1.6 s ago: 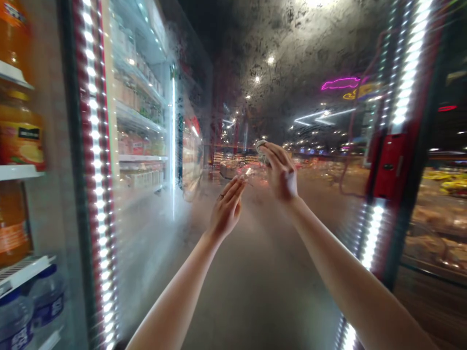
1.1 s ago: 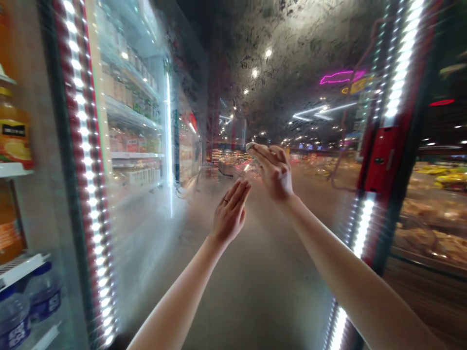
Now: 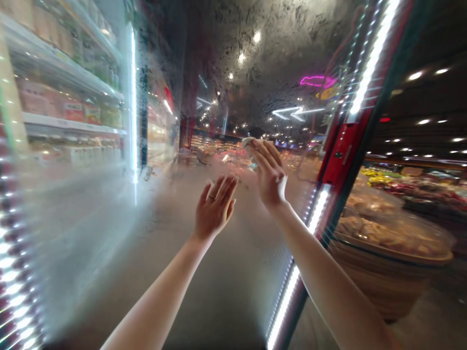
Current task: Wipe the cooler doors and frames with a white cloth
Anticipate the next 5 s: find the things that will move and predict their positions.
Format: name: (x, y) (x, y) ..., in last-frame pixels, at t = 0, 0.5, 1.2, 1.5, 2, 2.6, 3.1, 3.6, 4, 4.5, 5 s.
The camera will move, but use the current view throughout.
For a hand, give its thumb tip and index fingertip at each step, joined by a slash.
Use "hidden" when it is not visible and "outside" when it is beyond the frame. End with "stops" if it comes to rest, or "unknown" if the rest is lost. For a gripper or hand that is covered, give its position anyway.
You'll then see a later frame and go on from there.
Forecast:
white cloth: (252, 152) (279, 141) (301, 170) (303, 172) (295, 187) (284, 189) (284, 182) (259, 179) (237, 185) (216, 181) (197, 173)
left hand: (231, 199)/(236, 180) (229, 198)/(236, 180) (255, 204)/(272, 189) (252, 207)/(269, 191) (241, 220)/(248, 199) (213, 234)/(215, 213) (210, 239)/(213, 220) (208, 239)/(211, 220) (204, 239)/(207, 218) (199, 237)/(201, 216) (189, 235)/(189, 216)
right hand: (262, 161)/(246, 142) (289, 158)/(276, 132) (309, 176)/(293, 164) (309, 181)/(297, 170) (300, 197)/(288, 182) (288, 198)/(275, 183) (285, 193)/(274, 174) (262, 191)/(253, 170) (244, 196)/(230, 180) (227, 193)/(209, 180) (211, 185)/(190, 173)

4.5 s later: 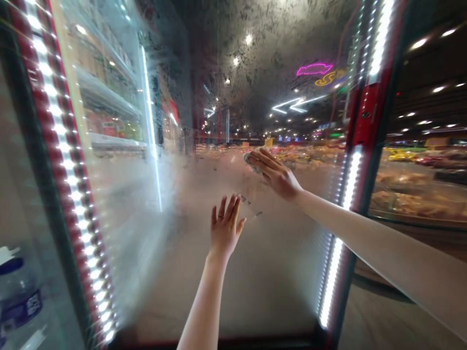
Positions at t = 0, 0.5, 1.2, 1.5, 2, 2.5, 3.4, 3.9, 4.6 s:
white cloth: (251, 159) (234, 154) (224, 141) (202, 154) (184, 159) (165, 152) (136, 148) (129, 144) (95, 142)
left hand: (240, 217)/(239, 197) (230, 216)/(229, 196) (211, 219)/(208, 198) (201, 220)/(195, 199) (192, 224)/(183, 204) (179, 223)/(166, 204) (189, 233)/(170, 205) (193, 230)/(149, 213) (196, 232)/(149, 217)
right hand: (262, 169)/(245, 159) (247, 164)/(229, 155) (237, 153)/(217, 139) (217, 165)/(193, 159) (197, 168)/(171, 161) (178, 162)/(150, 153) (147, 155)/(122, 145) (138, 151)/(111, 145) (98, 149)/(67, 138)

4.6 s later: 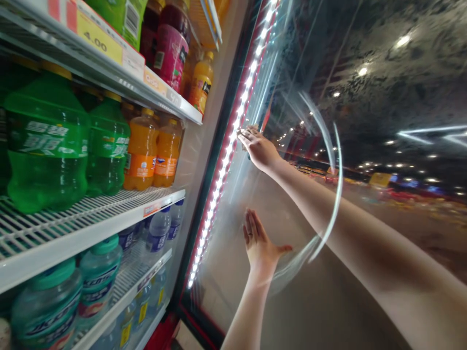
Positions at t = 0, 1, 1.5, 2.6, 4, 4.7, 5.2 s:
white cloth: (248, 136) (240, 166) (259, 163) (305, 187) (408, 227) outside outside
left hand: (291, 249)/(253, 210) (293, 251)/(253, 212) (294, 246)/(260, 203) (297, 238)/(269, 200) (325, 249)/(323, 214) (400, 274)/(408, 235) (461, 287)/outside
right hand: (248, 142)/(234, 129) (245, 171)/(227, 168) (262, 171)/(242, 163) (311, 202)/(287, 192) (409, 251)/(387, 222) outside outside

